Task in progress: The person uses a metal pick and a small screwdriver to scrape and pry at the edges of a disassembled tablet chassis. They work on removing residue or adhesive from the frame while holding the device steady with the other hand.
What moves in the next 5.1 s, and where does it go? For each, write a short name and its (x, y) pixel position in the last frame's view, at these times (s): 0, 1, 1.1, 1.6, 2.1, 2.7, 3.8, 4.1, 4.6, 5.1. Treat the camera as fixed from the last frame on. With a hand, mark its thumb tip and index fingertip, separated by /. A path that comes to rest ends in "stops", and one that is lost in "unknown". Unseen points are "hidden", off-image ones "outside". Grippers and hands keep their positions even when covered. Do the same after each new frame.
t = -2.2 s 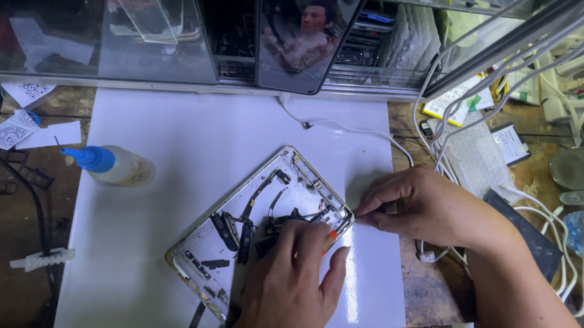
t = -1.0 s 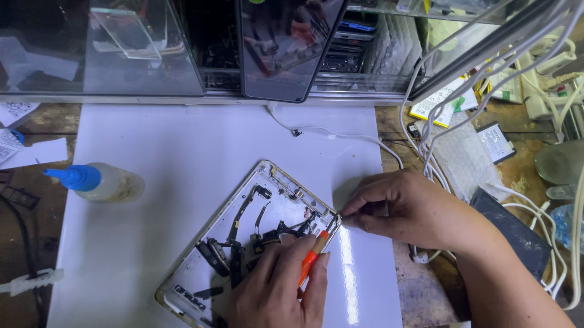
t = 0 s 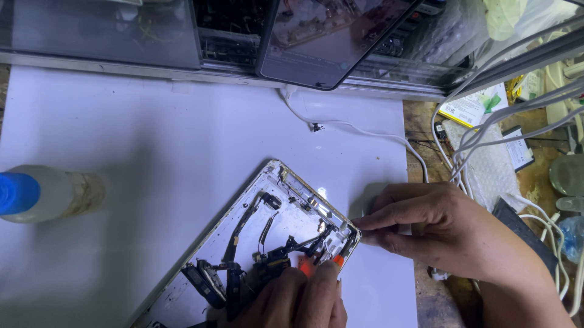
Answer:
silver tablet chassis: (246, 273) (243, 272) (243, 274) (241, 276) (241, 272) (248, 267) (242, 269) (238, 270) (262, 269) (259, 281)
orange screwdriver with yellow cap: (337, 263) (335, 265) (336, 263) (330, 264) (332, 259) (331, 254) (328, 255) (317, 258) (158, 306) (167, 324)
left hand: (328, 272)/(328, 260) (338, 280)/(315, 271) (338, 281)/(322, 258) (335, 273)/(316, 266) (333, 270)/(319, 252) (334, 263)/(319, 258) (333, 268)/(320, 263) (321, 267)/(310, 252) (180, 282)/(171, 270) (173, 273)/(168, 262)
right hand: (379, 244)/(358, 230) (374, 246)/(358, 232) (374, 245)/(358, 232) (370, 247)/(355, 234) (370, 244)/(352, 229) (369, 242)/(357, 228) (365, 239)/(350, 223) (364, 245)/(350, 228) (368, 232)/(351, 215) (377, 225)/(357, 199)

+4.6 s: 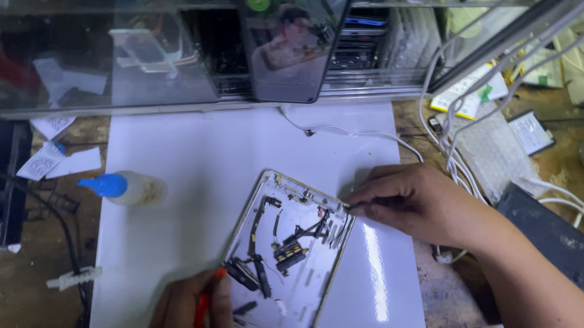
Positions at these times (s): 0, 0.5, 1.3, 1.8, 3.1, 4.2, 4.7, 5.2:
silver tablet chassis: (281, 260) (287, 275) (317, 263) (321, 259) (319, 253) (279, 263) (300, 325) outside
orange screwdriver with yellow cap: (206, 299) (222, 324) (296, 174) (299, 160) (320, 168) (247, 327) outside outside
left hand: (220, 279)/(213, 271) (221, 280)/(216, 272) (322, 181)/(317, 165) (320, 168)/(309, 159) (353, 173)/(328, 174) (268, 318)/(279, 314) outside outside
right hand: (365, 215)/(348, 203) (372, 208)/(351, 188) (356, 227)/(355, 187) (359, 226)/(356, 185) (370, 214)/(356, 181) outside outside outside

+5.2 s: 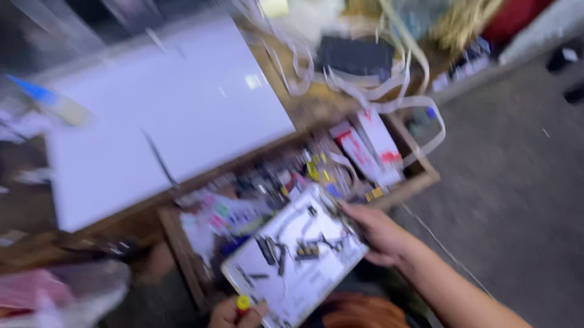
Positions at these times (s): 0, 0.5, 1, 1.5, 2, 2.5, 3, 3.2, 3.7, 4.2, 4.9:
silver tablet chassis: (297, 258) (288, 274) (300, 287) (300, 281) (298, 280) (298, 280) (296, 275) (294, 275) (291, 268) (287, 266) (288, 264)
orange screwdriver with yellow cap: (243, 307) (275, 302) (316, 297) (327, 291) (327, 291) (325, 289) (333, 297) (331, 290) (332, 293) (327, 291) (322, 286)
left hand: (263, 307)/(263, 299) (313, 327)/(316, 313) (327, 294)/(328, 281) (333, 288)/(335, 276) (332, 287)/(334, 276) (331, 280)/(332, 271) (346, 287)/(339, 281) (336, 285)/(336, 274) (339, 286)/(336, 279) (341, 287)/(334, 276) (332, 280)/(330, 272)
right hand: (343, 205)/(320, 213) (350, 226)/(328, 227) (355, 248)/(339, 251) (352, 245)/(332, 249) (350, 242)/(331, 248) (349, 242)/(328, 248) (347, 239)/(324, 245) (345, 240)/(322, 243) (349, 219)/(312, 240) (354, 212)/(307, 237) (352, 213)/(306, 236)

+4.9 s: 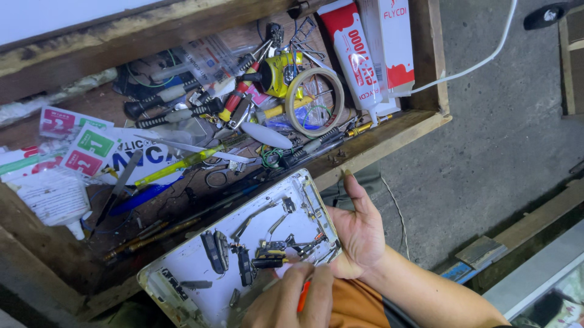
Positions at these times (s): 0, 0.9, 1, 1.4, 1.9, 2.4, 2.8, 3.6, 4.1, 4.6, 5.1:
silver tablet chassis: (245, 251) (245, 251) (245, 251) (239, 244) (285, 247) (296, 268) (256, 264) (233, 264) (239, 291) (242, 287) (245, 287)
orange screwdriver with yellow cap: (305, 292) (299, 289) (297, 292) (291, 286) (248, 280) (209, 275) (159, 273) (173, 295) (103, 267) (181, 207) (181, 203)
left hand: (320, 279)/(318, 268) (326, 275)/(315, 260) (324, 274)/(312, 258) (320, 273)/(309, 261) (285, 268)/(280, 263) (207, 276)/(203, 265) (186, 261)/(184, 258) (187, 284)/(182, 277) (178, 270)/(135, 209) (228, 202)/(211, 193) (227, 202)/(210, 193)
right hand: (353, 174)/(277, 205) (353, 175)/(280, 203) (354, 176)/(281, 202) (348, 171)/(277, 202) (350, 222)/(328, 215) (343, 238)/(316, 224) (275, 183)/(252, 189) (280, 207)/(263, 188) (269, 215)/(251, 200) (268, 208)/(250, 191) (268, 208)/(248, 191)

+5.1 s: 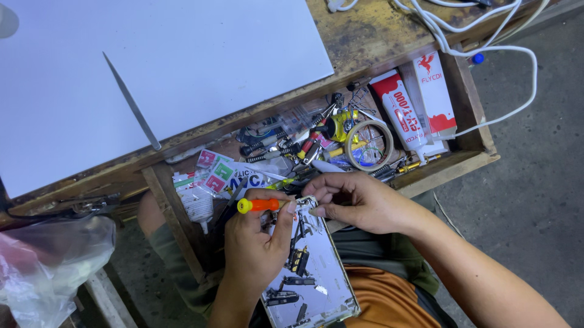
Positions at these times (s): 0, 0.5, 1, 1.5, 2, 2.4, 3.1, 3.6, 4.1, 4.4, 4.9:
orange screwdriver with yellow cap: (265, 205) (264, 206) (269, 203) (266, 198) (258, 194) (291, 211) (308, 206) (294, 216) (292, 252) (232, 221) (262, 159)
left hand: (292, 205)/(281, 199) (291, 204)/(280, 198) (294, 203)/(283, 199) (295, 200)/(284, 196) (287, 197)/(278, 194) (290, 215)/(287, 200) (304, 215)/(297, 198) (295, 224)/(288, 209) (295, 255)/(291, 243) (252, 217)/(264, 227) (288, 168)/(283, 166)
right hand: (319, 212)/(305, 201) (318, 213)/(306, 201) (321, 211)/(306, 199) (319, 212)/(306, 199) (320, 212)/(306, 199) (319, 211)/(305, 199) (319, 217)/(304, 197) (321, 215)/(304, 198) (320, 212)/(303, 195) (319, 209)/(304, 192) (322, 209)/(307, 183)

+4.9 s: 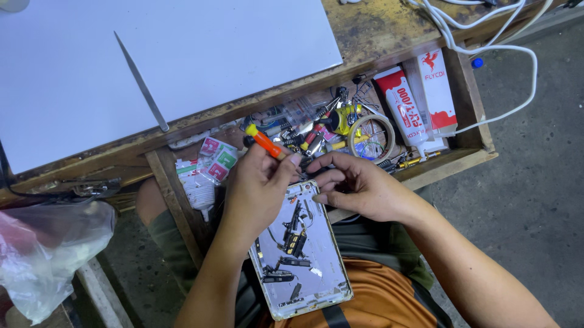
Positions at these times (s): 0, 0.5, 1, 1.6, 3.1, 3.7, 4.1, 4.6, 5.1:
orange screwdriver with yellow cap: (269, 146) (271, 140) (290, 131) (282, 129) (220, 185) (254, 192) stops
pointed metal tweezers (pick): (141, 82) (141, 82) (141, 82) (141, 82) (141, 82) (141, 82) (140, 66) (137, 80) (285, 165)
left hand: (294, 157)/(289, 155) (297, 153)/(291, 152) (308, 153)/(292, 140) (305, 148)/(290, 141) (236, 182)/(227, 172) (192, 172)/(161, 154) (173, 99)/(152, 87) (150, 120)/(110, 84) (270, 169)/(277, 145)
right hand: (325, 198)/(312, 174) (324, 200)/(312, 179) (326, 199)/(317, 175) (326, 204)/(315, 182) (326, 200)/(313, 186) (325, 206)/(310, 192) (326, 204)/(312, 190) (327, 201)/(314, 187) (330, 197)/(317, 183)

